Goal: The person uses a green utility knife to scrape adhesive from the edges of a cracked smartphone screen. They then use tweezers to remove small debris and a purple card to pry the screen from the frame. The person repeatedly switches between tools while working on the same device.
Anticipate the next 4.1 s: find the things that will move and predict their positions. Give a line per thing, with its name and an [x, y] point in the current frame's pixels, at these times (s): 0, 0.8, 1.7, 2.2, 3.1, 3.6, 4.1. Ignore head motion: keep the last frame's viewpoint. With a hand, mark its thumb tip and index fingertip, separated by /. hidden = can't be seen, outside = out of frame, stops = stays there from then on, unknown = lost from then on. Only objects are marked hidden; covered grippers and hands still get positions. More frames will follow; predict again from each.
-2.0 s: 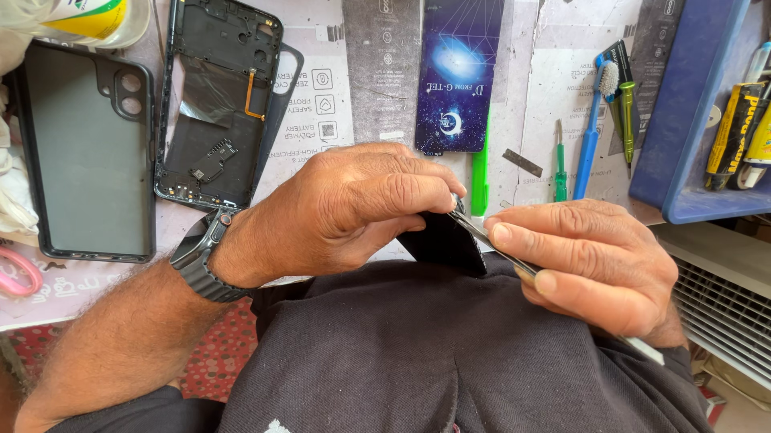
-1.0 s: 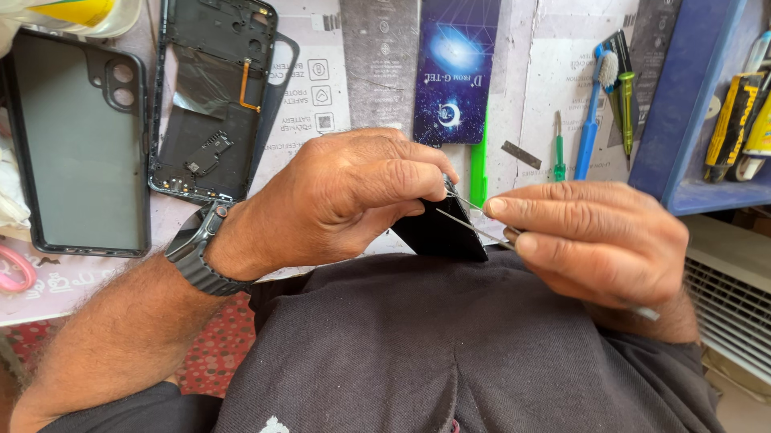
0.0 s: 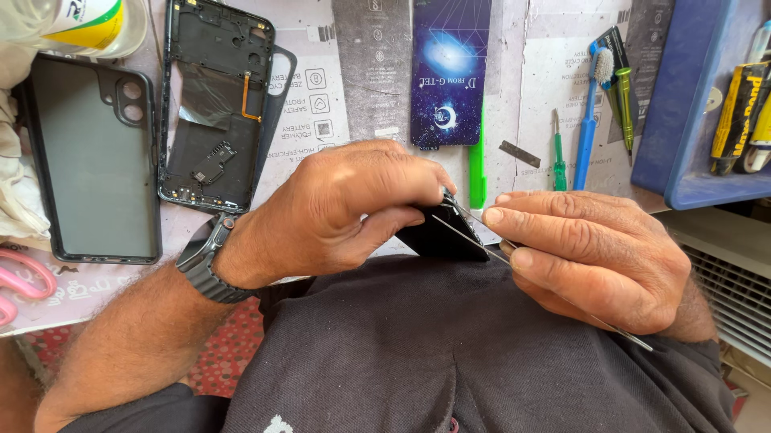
cracked black smartphone: [438, 227] [409, 190] [423, 203] [421, 214] [406, 211] stops
metal tweezers: [542, 277] [511, 119] stops
green tester screwdriver: [559, 159] [559, 159] [664, 181] [663, 230] [511, 265] [496, 264] [496, 249]
left hand: [420, 216]/[436, 189] [392, 169]/[397, 123] [405, 198]/[417, 157] [409, 203]/[431, 173] [408, 211]/[413, 135] [409, 210]/[417, 133] [413, 204]/[418, 138]
right hand: [508, 263]/[530, 245] [533, 164]/[537, 144] [658, 176]/[660, 159] [612, 225]/[633, 190] [472, 230]/[503, 218] [467, 231]/[493, 223] [465, 220]/[487, 209]

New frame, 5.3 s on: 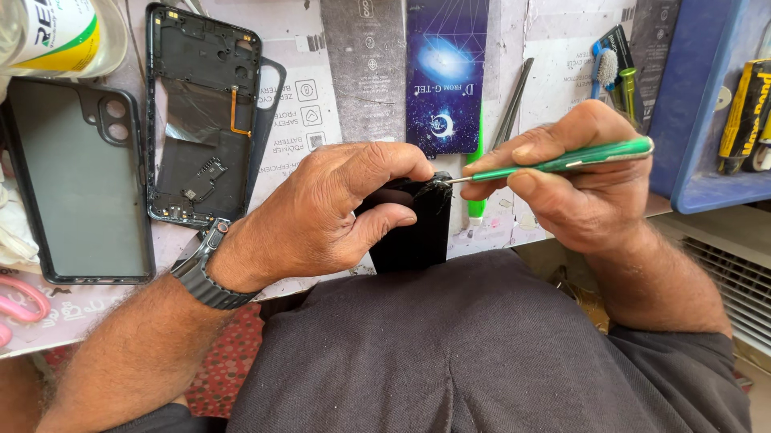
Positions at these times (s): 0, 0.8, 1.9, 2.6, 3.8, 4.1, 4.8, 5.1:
cracked black smartphone: [407, 223] [415, 225] [438, 221] [440, 225] [438, 229] [439, 229] [430, 228] [429, 224]
green tester screwdriver: [557, 162] [509, 250] [526, 189] [509, 231] [494, 231] [494, 226] [568, 141] [546, 115]
left hand: [412, 219]/[425, 168] [411, 216]/[437, 183] [420, 221]/[449, 188] [411, 220]/[456, 186] [411, 240]/[440, 192] [410, 244]/[440, 195] [416, 237]/[424, 187] [413, 227]/[421, 185]
right hand: [524, 177]/[529, 156] [480, 231]/[501, 220] [508, 200]/[505, 188] [494, 231]/[497, 214] [480, 234]/[487, 212] [486, 228]/[483, 206] [562, 152]/[593, 104] [514, 148]/[542, 120]

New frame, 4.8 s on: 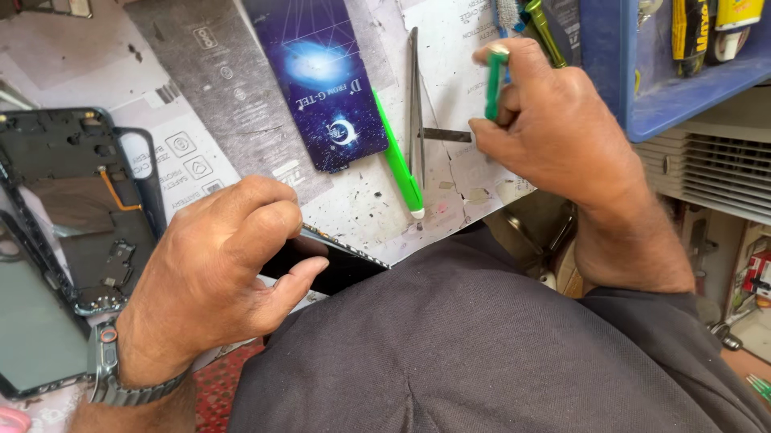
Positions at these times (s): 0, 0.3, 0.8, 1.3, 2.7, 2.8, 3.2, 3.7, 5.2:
cracked black smartphone: [320, 259] [316, 256] [312, 259] [310, 259] [289, 241] [289, 248] [283, 227] [306, 237] [303, 252]
green tester screwdriver: [494, 90] [444, 76] [448, 89] [454, 104] stops
purple galaxy-print card: [316, 66] [316, 66] [362, 76] [411, 202] [391, 205] [402, 213] [399, 210] [411, 223] [422, 200]
bright green utility knife: [399, 159] [399, 159] [416, 177] [422, 98] stops
left hand: [315, 267]/[293, 222] [307, 259]/[287, 221] [299, 256]/[288, 217] [298, 257]/[289, 214] [278, 256]/[241, 134] [269, 266]/[253, 140] [169, 213]/[283, 137] [214, 216]/[327, 152] [210, 217]/[338, 155]
right hand: [476, 114]/[491, 49] [410, 132]/[425, 94] [369, 87]/[382, 75] [431, 187]/[422, 153] [392, 204]/[381, 177] [398, 206]/[388, 189] [398, 201]/[384, 185] [373, 201]/[379, 188] [407, 196]/[406, 183]

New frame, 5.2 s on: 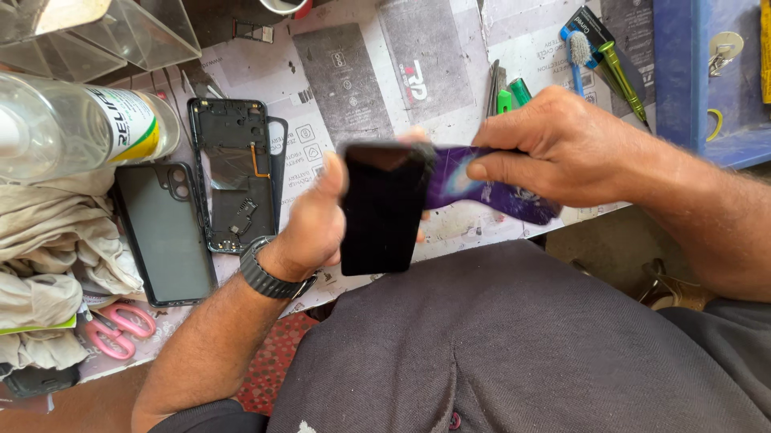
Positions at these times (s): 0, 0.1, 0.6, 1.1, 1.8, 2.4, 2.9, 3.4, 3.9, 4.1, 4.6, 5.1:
cracked black smartphone: [383, 207] [393, 212] [392, 203] [392, 204] [387, 207] [388, 198] [389, 198] [399, 204] [400, 203] [400, 205] [403, 206] [406, 203]
purple galaxy-print card: [484, 180] [493, 178] [488, 185] [499, 188] [491, 148] [499, 131] [510, 123] [495, 123] [488, 120] [489, 124] [483, 104] [501, 102]
left hand: [329, 158]/[421, 143] [341, 165]/[428, 150] [352, 160]/[431, 149] [353, 158]/[430, 150] [344, 167]/[435, 153] [332, 152]/[426, 132] [336, 149]/[428, 138] [358, 151]/[440, 161] [362, 154]/[443, 168] [362, 160]/[443, 174] [369, 155]/[445, 171] [373, 153]/[444, 168]
right hand: [472, 178]/[473, 170] [470, 175]/[472, 168] [460, 183]/[481, 167] [456, 179]/[471, 169] [543, 128]/[520, 87] [492, 153]/[491, 123] [498, 140]/[500, 120] [476, 145]/[475, 131] [467, 141]/[470, 127] [469, 143]/[475, 129] [469, 132]/[470, 116] [470, 126]/[484, 110]

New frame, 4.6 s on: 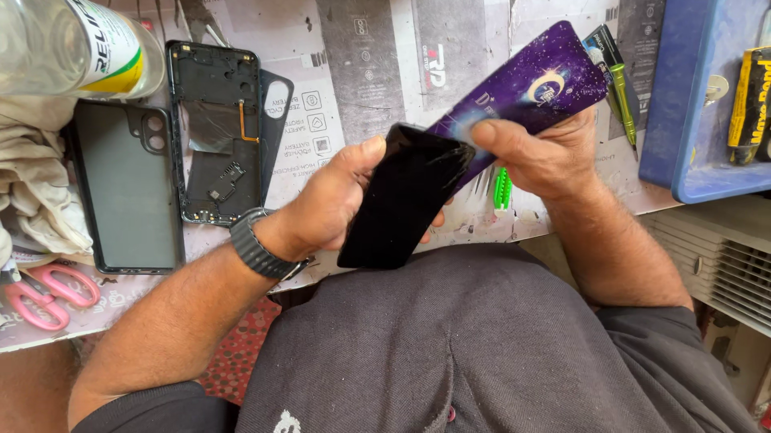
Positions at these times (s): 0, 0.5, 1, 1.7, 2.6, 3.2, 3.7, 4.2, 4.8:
cracked black smartphone: [402, 196] [403, 194] [404, 196] [408, 196] [406, 199] [408, 210] [409, 211] [415, 203] [428, 204]
purple galaxy-print card: [506, 106] [515, 110] [521, 120] [525, 114] [520, 131] [513, 142] [515, 135] [529, 118] [563, 123]
left hand: [380, 136]/[446, 168] [383, 136]/[443, 165] [385, 139]/[444, 178] [385, 142]/[446, 180] [389, 149]/[446, 193] [400, 159]/[445, 206] [404, 159]/[446, 211] [404, 153]/[463, 174] [416, 178]/[449, 214]
right hand: [485, 132]/[493, 116] [480, 127]/[497, 114] [480, 145]/[487, 133] [487, 137]/[499, 134] [481, 141]/[482, 136] [459, 148]/[481, 161] [456, 156]/[463, 153] [490, 147]/[497, 158] [519, 144]/[530, 120]

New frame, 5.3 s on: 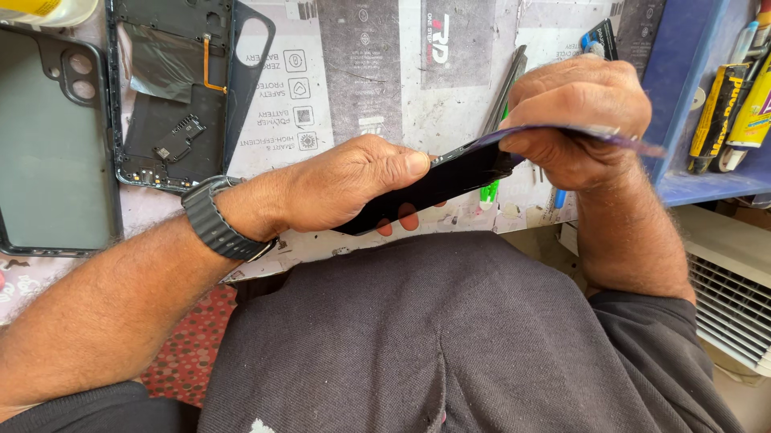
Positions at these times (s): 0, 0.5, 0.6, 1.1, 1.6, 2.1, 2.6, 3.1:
cracked black smartphone: [430, 185] [423, 192] [420, 192] [429, 186] [433, 146] [418, 170] [447, 161] [442, 172]
purple galaxy-print card: [548, 130] [518, 159] [510, 158] [520, 127] [577, 96] [541, 71] [603, 136] [569, 170]
left hand: [421, 157]/[442, 197] [427, 153]/[434, 205] [427, 151]/[432, 204] [423, 151]/[438, 199] [401, 117]/[452, 156] [405, 131]/[442, 175] [368, 117]/[430, 144] [388, 143]/[419, 154]
right hand: [502, 143]/[511, 121] [472, 163]/[482, 130] [480, 178]/[481, 129] [492, 142]/[494, 123] [557, 108]/[560, 80] [516, 101]/[518, 82] [575, 149]/[590, 125] [523, 169]/[538, 151]

